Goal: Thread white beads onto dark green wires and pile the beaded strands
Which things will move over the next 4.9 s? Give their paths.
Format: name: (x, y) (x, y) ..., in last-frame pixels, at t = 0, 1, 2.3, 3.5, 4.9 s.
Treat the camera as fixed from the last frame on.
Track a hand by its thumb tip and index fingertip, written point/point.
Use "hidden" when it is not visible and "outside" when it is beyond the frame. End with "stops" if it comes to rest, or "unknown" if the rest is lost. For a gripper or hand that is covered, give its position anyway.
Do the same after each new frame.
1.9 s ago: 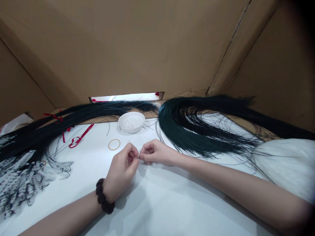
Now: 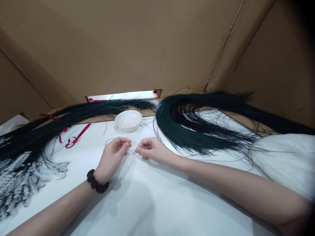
left hand: (130, 142)/(131, 143) (135, 146)/(138, 145) (137, 147)/(138, 147) stops

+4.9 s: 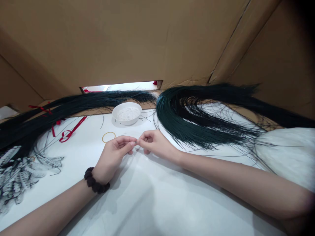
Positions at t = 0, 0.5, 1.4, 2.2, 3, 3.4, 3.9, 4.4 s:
right hand: (138, 143)/(139, 146) (139, 142)/(139, 146) (138, 144)/(139, 147) (139, 145)/(139, 149) (137, 145)/(139, 151) (138, 147)/(136, 147) (135, 148)/(136, 149) (141, 151)/(137, 149)

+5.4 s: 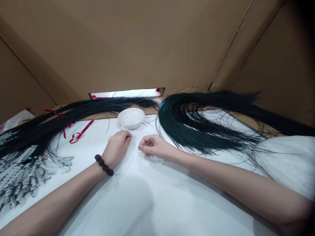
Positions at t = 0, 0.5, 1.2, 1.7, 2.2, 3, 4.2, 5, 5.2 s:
left hand: (131, 137)/(133, 140) (139, 146)/(140, 144) (140, 145)/(141, 145) (140, 145)/(141, 145) (141, 145)/(140, 145) (140, 145)/(140, 145) (140, 145)/(140, 146) (138, 147)/(140, 146) (137, 147)/(141, 145)
right hand: (141, 150)/(140, 150) (140, 148)/(141, 149) (141, 148)/(142, 148) (142, 148)/(142, 149) (142, 148)/(142, 149) (142, 147)/(141, 149) (143, 146)/(142, 149) (140, 146)/(142, 146) (138, 146)/(143, 143)

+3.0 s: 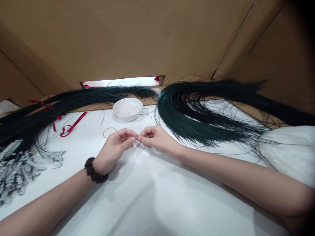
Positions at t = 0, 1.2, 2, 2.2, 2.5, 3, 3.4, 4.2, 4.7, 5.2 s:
left hand: (138, 138)/(137, 137) (137, 138)/(138, 139) (135, 140)/(137, 139) (135, 140)/(138, 138) (132, 137)/(136, 136) (134, 140)/(135, 142) (133, 141)/(135, 142) (132, 143)/(133, 144) (128, 138)/(131, 139) (133, 138)/(134, 141)
right hand: (140, 140)/(139, 143) (141, 139)/(140, 143) (138, 139)/(140, 139) (135, 139)/(141, 136) (136, 138)/(137, 139) (136, 140)/(136, 142) (136, 142)/(137, 144) (136, 144)/(137, 145) (137, 140)/(138, 142) (137, 138)/(138, 141)

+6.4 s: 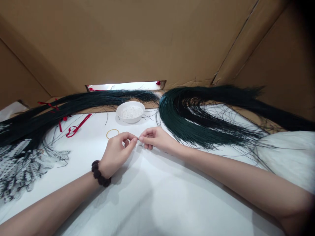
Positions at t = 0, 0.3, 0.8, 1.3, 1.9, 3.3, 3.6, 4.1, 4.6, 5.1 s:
dark green wire with white beads: (138, 138) (138, 141) (136, 140) (151, 143) (151, 140) (156, 151) (155, 153) (156, 154) (159, 151) (161, 154)
left hand: (136, 139)/(137, 142) (135, 140)/(136, 144) (130, 138)/(131, 142) (127, 136)/(127, 141) (128, 137)/(128, 143) (134, 148)/(135, 154) (135, 150)/(136, 156) (137, 152)/(138, 158) (140, 152)/(144, 146) (143, 155)/(149, 151)
right hand: (139, 139)/(140, 142) (139, 141)/(140, 143) (140, 141)/(140, 141) (167, 149)/(162, 144) (172, 143)/(172, 148) (177, 155)/(174, 157) (177, 156)/(171, 159) (174, 159)/(173, 161) (176, 156)/(175, 159) (177, 158)/(176, 161)

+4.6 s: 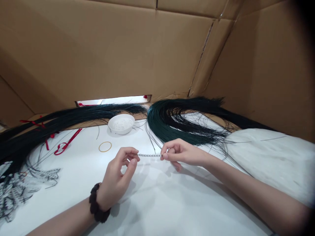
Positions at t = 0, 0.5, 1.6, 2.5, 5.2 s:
dark green wire with white beads: (150, 155) (152, 158) (155, 160) (154, 157) outside
left hand: (134, 159)/(136, 153) (136, 161)/(141, 157) (147, 164)/(146, 168) (146, 164)/(145, 165) unknown
right hand: (163, 158)/(163, 162) (164, 159)/(164, 163) (164, 156)/(165, 161) (164, 157)/(166, 162) (115, 82)/(119, 80)

